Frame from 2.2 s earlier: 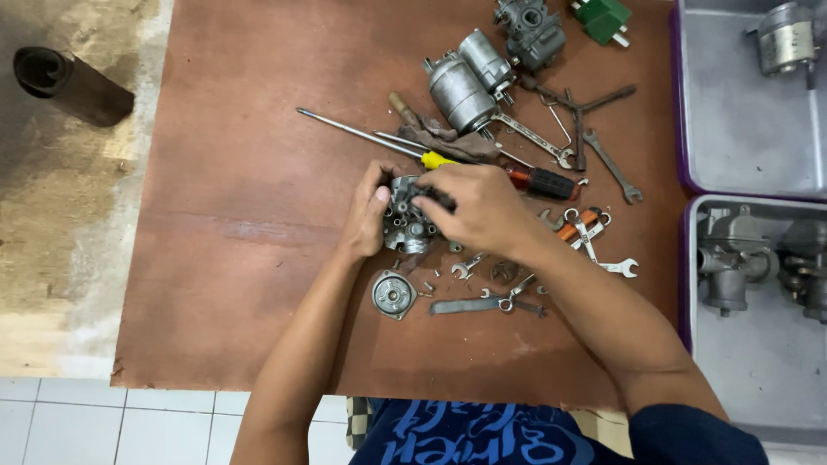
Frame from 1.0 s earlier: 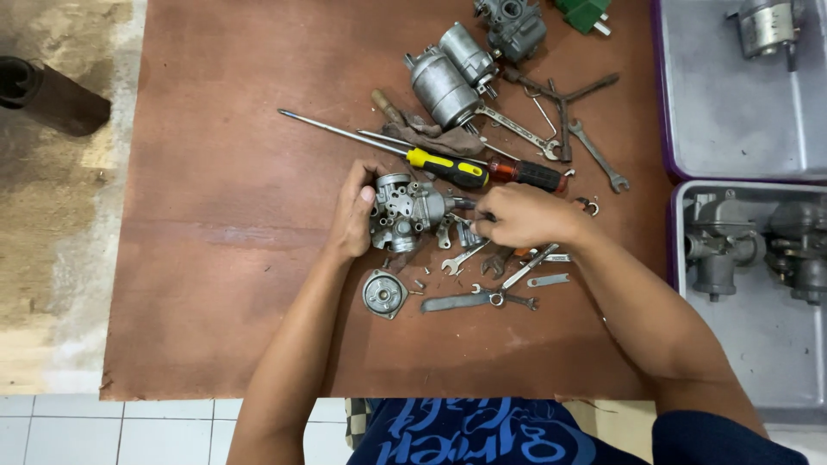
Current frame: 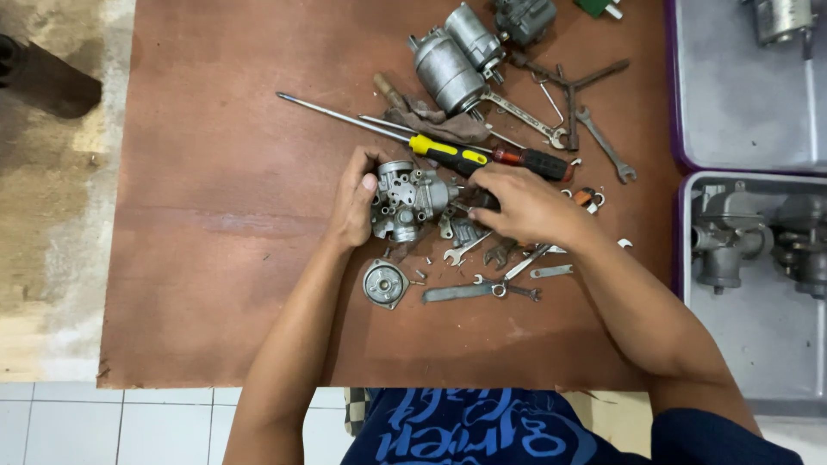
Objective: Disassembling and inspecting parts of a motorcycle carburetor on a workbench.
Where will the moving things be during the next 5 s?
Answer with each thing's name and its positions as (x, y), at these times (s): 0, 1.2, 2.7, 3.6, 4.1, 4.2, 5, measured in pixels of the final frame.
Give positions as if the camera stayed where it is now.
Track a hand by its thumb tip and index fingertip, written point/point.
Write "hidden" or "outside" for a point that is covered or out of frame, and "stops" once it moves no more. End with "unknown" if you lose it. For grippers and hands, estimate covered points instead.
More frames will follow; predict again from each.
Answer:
silver carburetor body: (406, 199) (407, 201) (410, 201) (390, 193) (383, 187) stops
brown-handled screwdriver: (477, 201) (479, 201) (545, 201) (448, 198) (443, 196) (451, 193) (473, 182)
left hand: (372, 177)/(391, 163) (360, 183)/(392, 164) (380, 211)/(403, 156) (366, 197)/(385, 148) (370, 197)/(371, 147) stops
right hand: (476, 217)/(478, 192) (462, 217)/(457, 170) (538, 158)/(514, 164) (432, 207)/(432, 182) (431, 206)/(424, 175) (453, 203)/(434, 169) (478, 178)/(492, 167)

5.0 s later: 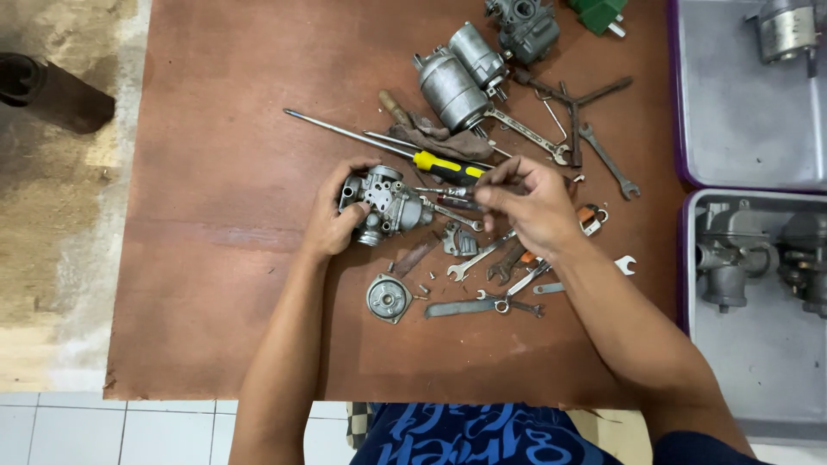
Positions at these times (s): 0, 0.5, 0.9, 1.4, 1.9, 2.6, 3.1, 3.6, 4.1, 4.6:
brown-handled screwdriver: (473, 195) (477, 208) (470, 220) (465, 224) (462, 229) (455, 225) stops
left hand: (367, 210)/(375, 164) (366, 212)/(374, 167) (368, 212)/(376, 170) (384, 223)/(382, 174) stops
right hand: (478, 191)/(492, 180) (462, 218)/(458, 192) (460, 225)/(448, 207) (453, 231)/(444, 214) (450, 233)/(444, 219) (454, 230)/(457, 215) (453, 224)/(452, 208) (455, 230)/(458, 211) (450, 221)/(453, 210) (456, 230)/(460, 217)

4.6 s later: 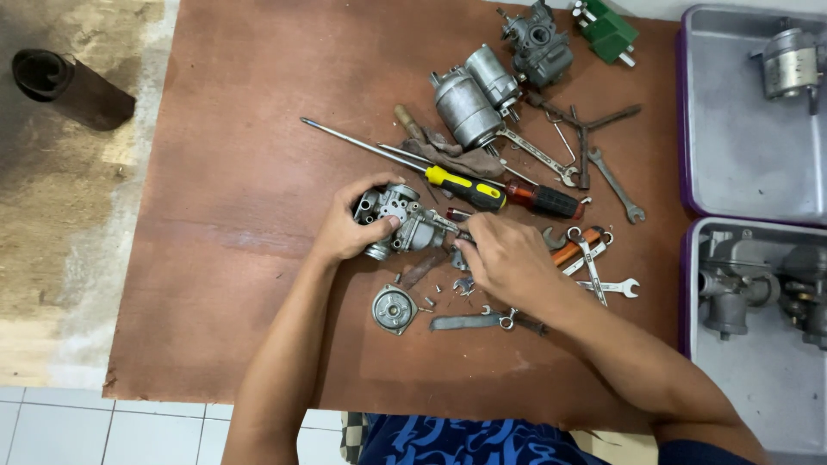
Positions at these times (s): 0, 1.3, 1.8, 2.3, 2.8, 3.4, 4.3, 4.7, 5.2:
brown-handled screwdriver: (461, 234) (486, 221) (468, 231) (467, 238) (477, 238) (484, 241) (492, 236) (499, 229) (495, 241)
right hand: (464, 242)/(469, 229) (483, 230)/(475, 212) (459, 230)/(452, 228) (465, 244)/(453, 228) (480, 246)/(459, 211) (494, 251)/(467, 235) (488, 254)/(480, 225) (513, 241)/(503, 205) (496, 268)/(484, 228)

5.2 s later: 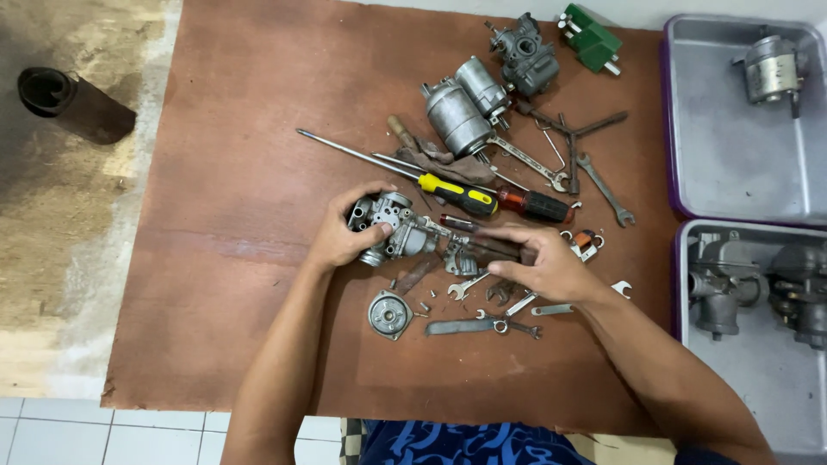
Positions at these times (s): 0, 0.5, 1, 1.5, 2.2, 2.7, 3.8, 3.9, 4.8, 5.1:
right hand: (489, 271)/(476, 233) (483, 283)/(474, 258) (478, 260)/(470, 253) (482, 260)/(474, 258) (483, 262)/(475, 259) (490, 249)/(478, 252) (483, 257)/(476, 226) (483, 257)/(477, 228) (496, 253)/(471, 232) (496, 249)/(472, 227)

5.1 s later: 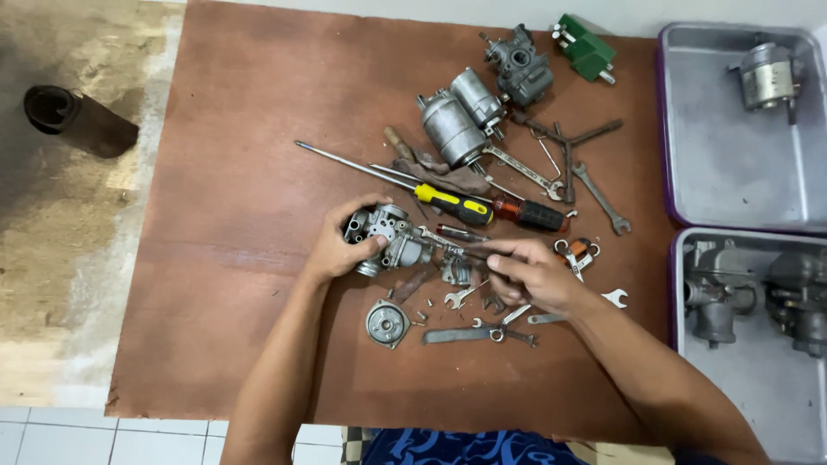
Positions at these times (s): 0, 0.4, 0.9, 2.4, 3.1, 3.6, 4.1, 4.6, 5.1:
right hand: (492, 256)/(468, 234) (476, 281)/(469, 248) (483, 273)/(461, 260) (473, 264)/(462, 257) (474, 262)/(463, 258) (464, 267)/(465, 243) (467, 261)/(461, 247) (461, 263)/(459, 245) (455, 256)/(453, 235)

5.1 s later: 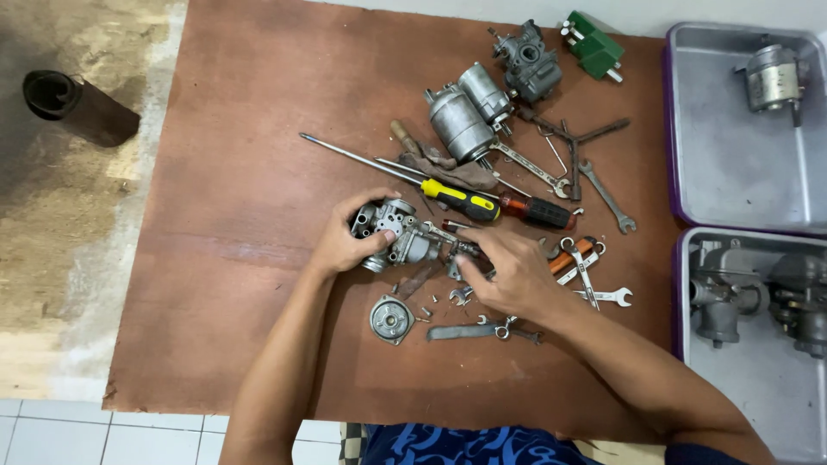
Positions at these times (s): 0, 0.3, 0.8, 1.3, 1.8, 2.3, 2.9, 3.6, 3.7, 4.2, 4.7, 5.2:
brown-handled screwdriver: (467, 249) (464, 248) (453, 241) (456, 235) (447, 232) stops
right hand: (461, 256)/(460, 234) (462, 252)/(462, 239) (454, 248)/(456, 238) (437, 239)/(439, 230) (424, 241)/(432, 232) (423, 240)/(430, 232) (423, 235)/(432, 231) (426, 236)/(436, 234) (423, 239)/(433, 233) stops

